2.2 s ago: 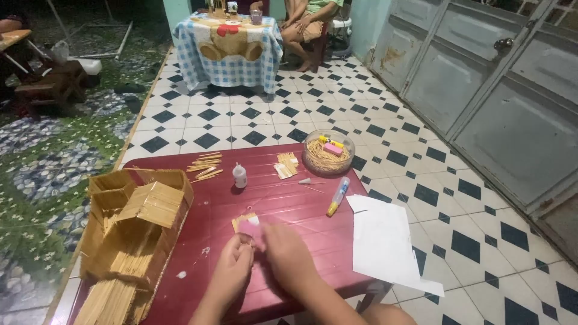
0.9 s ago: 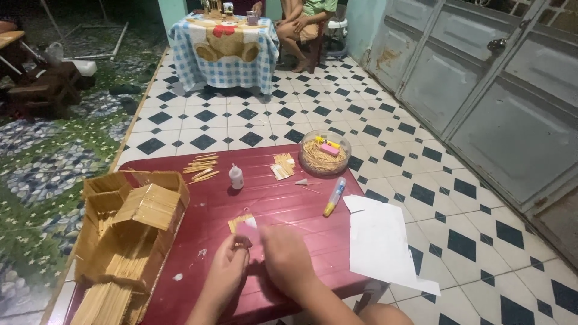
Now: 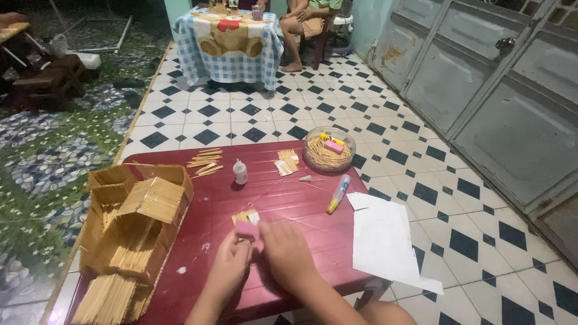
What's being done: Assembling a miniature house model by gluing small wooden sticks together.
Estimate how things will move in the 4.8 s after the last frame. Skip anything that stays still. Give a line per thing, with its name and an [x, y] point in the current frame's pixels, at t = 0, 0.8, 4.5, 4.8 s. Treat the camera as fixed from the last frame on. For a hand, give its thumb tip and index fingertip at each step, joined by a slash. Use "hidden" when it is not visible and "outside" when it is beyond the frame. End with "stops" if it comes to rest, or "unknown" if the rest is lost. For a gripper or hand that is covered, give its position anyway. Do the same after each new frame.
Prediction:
pink sanding block: [247, 229] [272, 207] [237, 218] [235, 221]
left hand: [250, 244]/[261, 237] [251, 244]/[257, 241] [248, 231]/[247, 239] [238, 238]/[245, 235]
right hand: [261, 244]/[262, 231] [282, 223]/[279, 222] [255, 230]/[251, 214] [253, 233]/[251, 222]

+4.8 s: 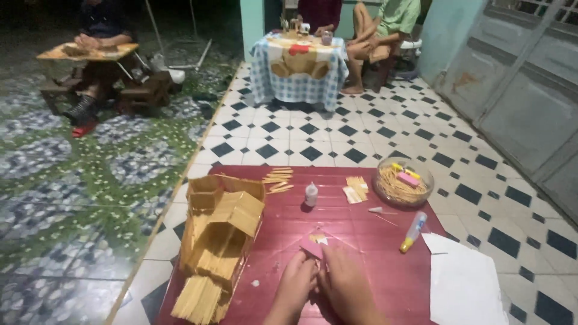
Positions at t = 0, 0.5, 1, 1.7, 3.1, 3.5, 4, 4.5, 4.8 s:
pink sanding block: [312, 247] [318, 248] [325, 242] [336, 232] [335, 234] [315, 247] [327, 237] [336, 229] [329, 232]
left hand: [314, 265]/[322, 264] [313, 255]/[316, 254] stops
right hand: [328, 263]/[327, 251] [321, 253]/[316, 251] [327, 261]/[325, 234] [329, 255]/[330, 240] [333, 259]/[330, 236] [326, 263]/[319, 239] [331, 261]/[326, 235] [325, 261]/[331, 232] [340, 258]/[334, 236]

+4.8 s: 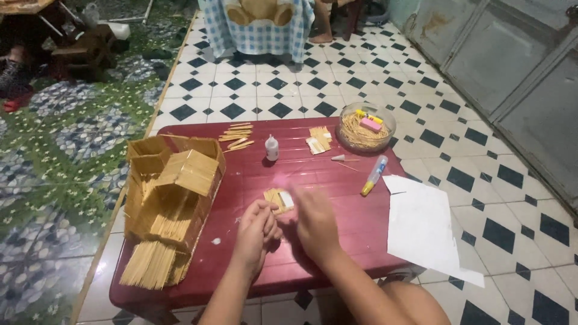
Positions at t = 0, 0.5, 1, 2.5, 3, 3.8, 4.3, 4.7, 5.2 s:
pink sanding block: [282, 181] [300, 180] [277, 204] [307, 200] [317, 194] stops
thin wooden toothpick: hidden [277, 210] [257, 206] [262, 199] [270, 199] [280, 204] [283, 207] [265, 204] hidden
left hand: [269, 208]/[276, 212] [265, 205]/[269, 206] [274, 204]/[268, 202] [266, 200]/[263, 196] [274, 204]/[275, 191] [278, 204]/[277, 197] [272, 200]/[276, 205] [255, 202]/[266, 196] [274, 208]/[268, 192]
right hand: [297, 206]/[289, 184] [309, 194]/[306, 177] [289, 215]/[286, 198] [306, 209]/[304, 193] [279, 223]/[276, 216] [290, 213]/[287, 212] [292, 215]/[292, 216] [305, 201]/[305, 206] [295, 211]/[297, 207]

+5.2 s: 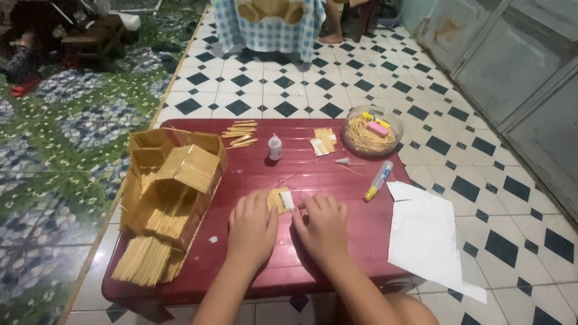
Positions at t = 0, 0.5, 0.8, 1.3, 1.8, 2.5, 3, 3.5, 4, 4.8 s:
left hand: [274, 209]/[269, 192] [277, 215]/[273, 198] [277, 216]/[276, 199] [278, 219]/[283, 206] [278, 219]/[282, 207] [277, 218]/[282, 206] [281, 215]/[279, 200] stops
right hand: [295, 213]/[298, 209] [293, 216]/[294, 213] [293, 218]/[293, 216] [293, 222]/[291, 219] [289, 222]/[289, 219] [287, 220]/[288, 217] [287, 222]/[287, 211] [288, 219]/[290, 216] [293, 210]/[291, 214] [363, 173]/[365, 173]

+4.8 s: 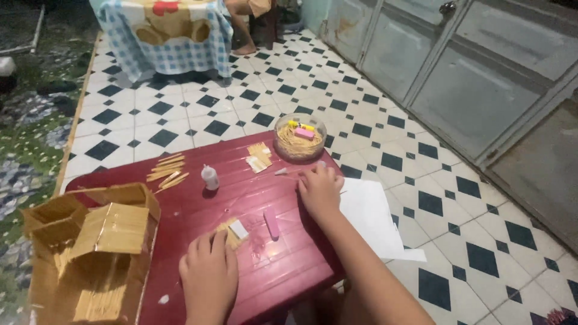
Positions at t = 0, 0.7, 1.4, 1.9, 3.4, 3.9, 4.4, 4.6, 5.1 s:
pink sanding block: [272, 225] [271, 222] [270, 219] [253, 209] [253, 203] [224, 233] [239, 218] [246, 207] [242, 202]
thin wooden toothpick: [293, 178] [235, 231] [207, 221] [241, 232] [238, 233] [242, 244] [245, 244] [245, 242] [241, 239]
left hand: [229, 250]/[225, 234] [235, 241]/[238, 226] [213, 235]/[226, 222] [234, 236]/[248, 231] [229, 237]/[244, 236] [235, 241]/[244, 241] [235, 239]/[245, 241] [235, 242]/[246, 240] [233, 235]/[241, 243]
right hand: [299, 180]/[301, 179] [241, 231]/[240, 230] [260, 224]/[269, 210] [254, 222]/[244, 205] [263, 203]/[258, 222] [242, 232]/[234, 232] [250, 224]/[242, 212] [254, 221]/[248, 208] [252, 222]/[247, 205]

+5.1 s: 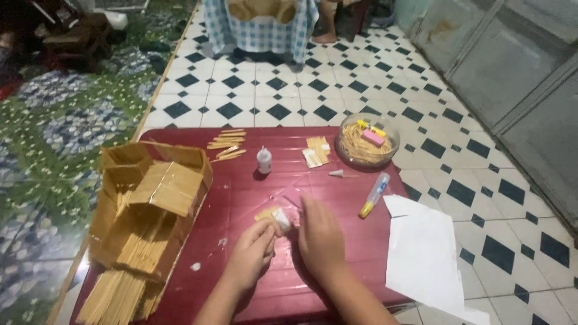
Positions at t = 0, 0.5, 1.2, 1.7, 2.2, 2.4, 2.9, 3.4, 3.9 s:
pink sanding block: [292, 198] [281, 202] [290, 203] [297, 195] [296, 196] [267, 215] [268, 215] [287, 202] [294, 196]
left hand: [274, 229]/[280, 240] [272, 227]/[278, 235] [271, 226]/[272, 236] [270, 226]/[276, 233] [268, 224]/[274, 234] [268, 227]/[272, 231] [268, 225]/[271, 233] [269, 227]/[271, 236] [268, 224]/[275, 235]
right hand: [297, 222]/[295, 202] [291, 226]/[289, 204] [298, 222]/[294, 202] [297, 223]/[299, 198] [298, 220]/[298, 198] [284, 227]/[284, 213] [277, 231]/[287, 214] [296, 220]/[294, 205] [298, 219]/[297, 210]

